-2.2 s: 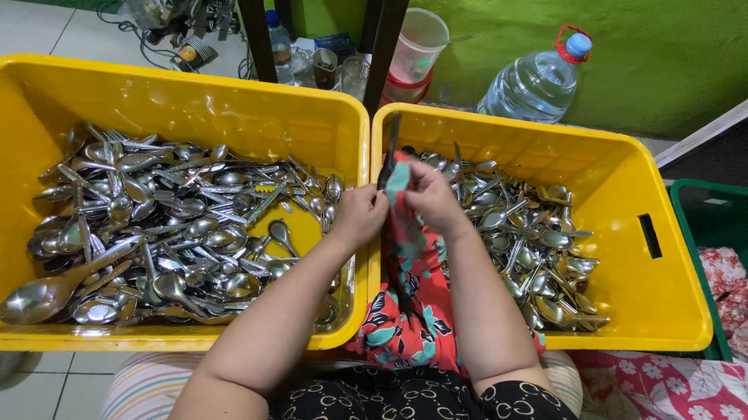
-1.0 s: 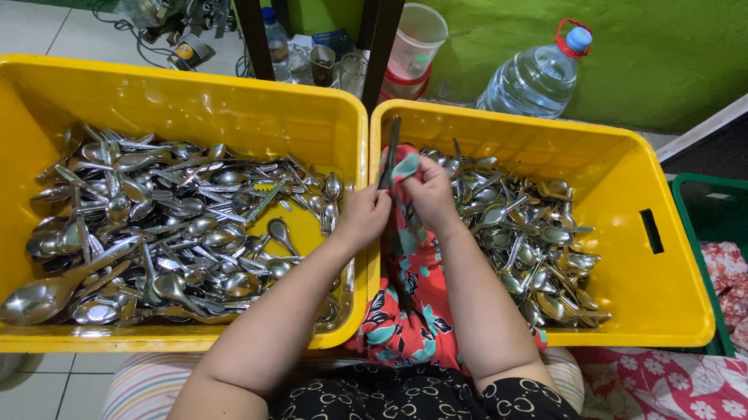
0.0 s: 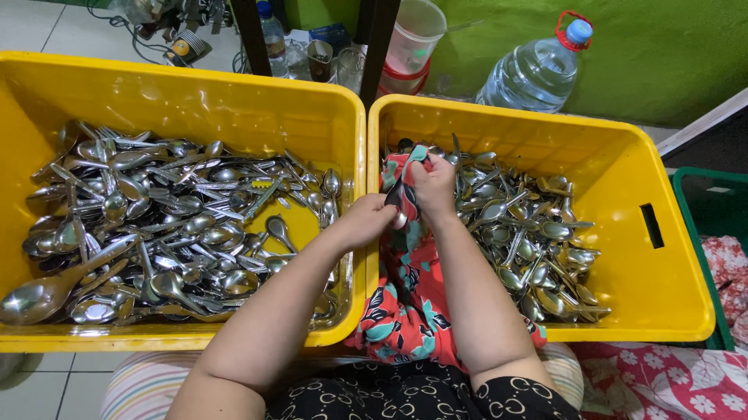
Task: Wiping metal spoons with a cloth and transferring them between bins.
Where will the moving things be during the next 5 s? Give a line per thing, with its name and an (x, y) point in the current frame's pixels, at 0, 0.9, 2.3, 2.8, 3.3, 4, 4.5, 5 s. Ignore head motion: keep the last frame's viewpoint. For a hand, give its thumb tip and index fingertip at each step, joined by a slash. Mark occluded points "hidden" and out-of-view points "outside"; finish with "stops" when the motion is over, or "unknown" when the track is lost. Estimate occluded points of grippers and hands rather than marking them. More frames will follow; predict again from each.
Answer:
left hand: (392, 215)/(397, 229) (385, 213)/(384, 202) (388, 214)/(383, 201) (388, 211)/(385, 202) (386, 212)/(386, 208) (388, 213)/(387, 206) (388, 213)/(387, 204) (386, 205)/(384, 198)
right hand: (410, 163)/(408, 165) (393, 194)/(408, 164) (404, 191)/(406, 174) (392, 197)/(395, 185) (397, 191)/(403, 181) (389, 201)/(392, 188) (413, 184)/(418, 172) (419, 165)/(430, 161)

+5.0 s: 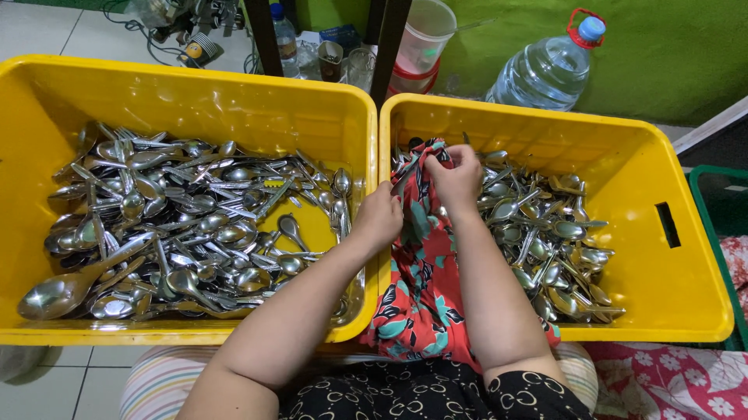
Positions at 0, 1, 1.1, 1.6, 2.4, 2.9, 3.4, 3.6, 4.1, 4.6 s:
red floral cloth: (425, 274) (425, 273) (424, 272) (426, 274) (421, 277) (422, 281) (423, 281) (423, 275) (422, 294) (421, 293)
right hand: (429, 161)/(440, 157) (439, 150)/(433, 154) (438, 153)/(433, 161) (435, 156)/(428, 162) (410, 165)/(415, 159) (405, 172)/(411, 171) (408, 178)/(412, 176) (428, 158)/(429, 161) (410, 177)/(413, 181) (399, 183)/(401, 178)

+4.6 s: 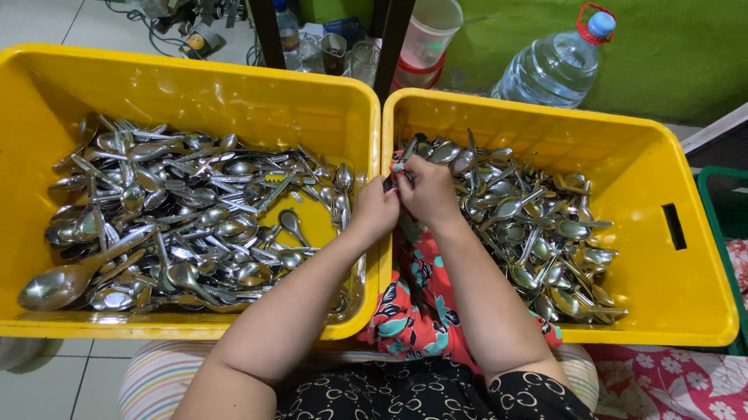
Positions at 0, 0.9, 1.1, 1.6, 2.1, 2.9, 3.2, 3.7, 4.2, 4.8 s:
red floral cloth: (423, 292) (427, 267) (428, 265) (435, 252) (437, 248) (436, 238) (431, 251) (441, 235) (418, 248) (418, 246)
metal spoon: (400, 166) (414, 176) (423, 175) (448, 145) hidden hidden hidden hidden hidden hidden
left hand: (396, 193)/(392, 191) (405, 198)/(411, 192) (409, 197)/(415, 194) (401, 186)/(400, 180) (431, 213)/(433, 161) (401, 173)/(397, 165) (387, 165)/(381, 156) (405, 182)/(388, 151) (424, 201)/(405, 164) (405, 211)/(423, 185)
right hand: (401, 180)/(404, 175) (420, 159)/(427, 147) (432, 160)/(445, 139) (490, 146)/(509, 142) (487, 158)/(483, 155) (504, 135)/(491, 137) (436, 170)/(441, 175) (451, 173)/(440, 167) (445, 155)/(424, 179) (443, 150)/(431, 131)

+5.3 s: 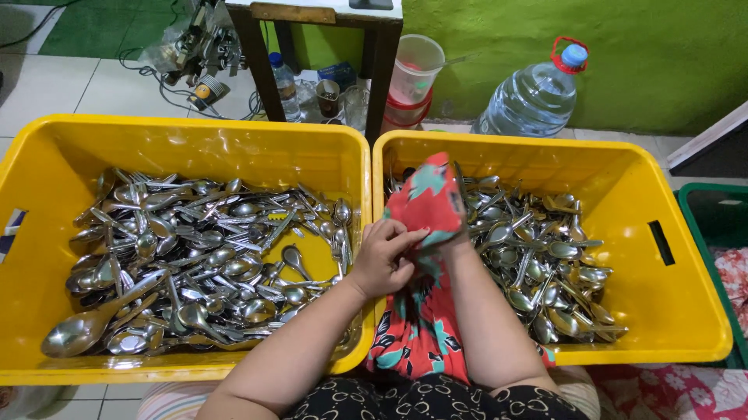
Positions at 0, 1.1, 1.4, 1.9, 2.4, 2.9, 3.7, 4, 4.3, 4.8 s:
red floral cloth: (421, 280) (429, 272) (412, 289) (411, 306) (403, 298) stops
metal soup spoon: (296, 261) (296, 261) (296, 261) (295, 259) (294, 258) (337, 244) (316, 201) (303, 200) (324, 201) (368, 215)
left hand: (405, 264)/(427, 235) (402, 255)/(410, 243) (404, 264)/(402, 250) (323, 206)/(324, 201) (323, 269)/(302, 250) (343, 257)/(337, 255) (305, 203)/(331, 210) (295, 205)/(322, 210) (318, 210)/(344, 211) (393, 258)/(394, 211)
right hand: (453, 178)/(428, 169) (461, 183)/(461, 170) (408, 207)/(412, 194) (380, 222)/(390, 217) (379, 216)/(388, 212) (378, 214)/(386, 210) (364, 224)/(382, 200) (385, 225)/(383, 191) (354, 237)/(394, 179) (390, 223)/(393, 204)

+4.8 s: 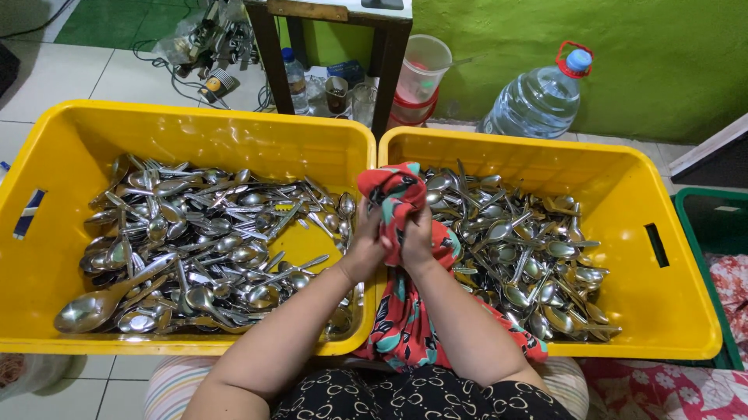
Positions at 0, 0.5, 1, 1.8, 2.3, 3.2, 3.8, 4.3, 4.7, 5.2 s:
red floral cloth: (404, 280) (406, 278) (409, 277) (413, 272) (415, 275) (413, 278) (414, 273) stops
metal soup spoon: (376, 201) (386, 207) (390, 208) hidden hidden hidden hidden hidden hidden hidden
left hand: (398, 242)/(401, 199) (399, 221)/(396, 216) (401, 225)/(395, 212) (398, 233)/(396, 226) (401, 231)/(397, 230) (394, 232)/(389, 242) (388, 227)/(393, 236) (387, 226)/(396, 234) (393, 228)/(396, 241) (393, 227)/(393, 240)
right hand: (396, 211)/(400, 193) (401, 193)/(400, 202) (401, 195)/(397, 203) (417, 198)/(424, 185) (422, 188)/(414, 189) (405, 193)/(401, 197) (398, 205)/(401, 195) (401, 210)/(403, 199) (409, 201)/(414, 187) (404, 208)/(406, 195)

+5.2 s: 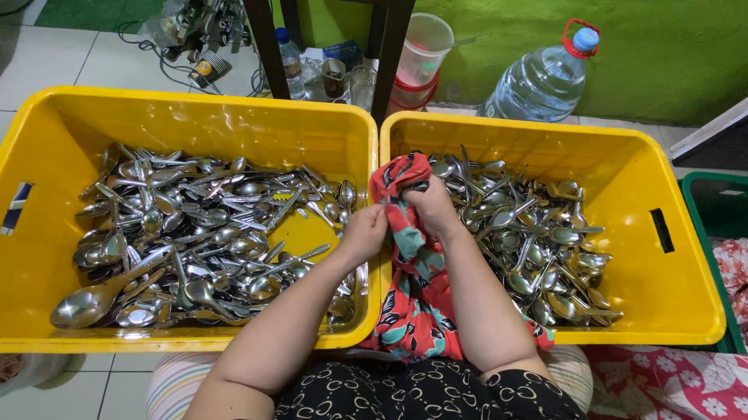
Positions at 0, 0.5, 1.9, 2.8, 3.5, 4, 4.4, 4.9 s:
right hand: (398, 197)/(400, 184) (420, 177)/(427, 170) (431, 182)/(429, 176) (415, 181)/(413, 178) (406, 186)/(409, 171) (394, 194)/(406, 179) (422, 170)/(423, 172) (392, 198)/(394, 189)

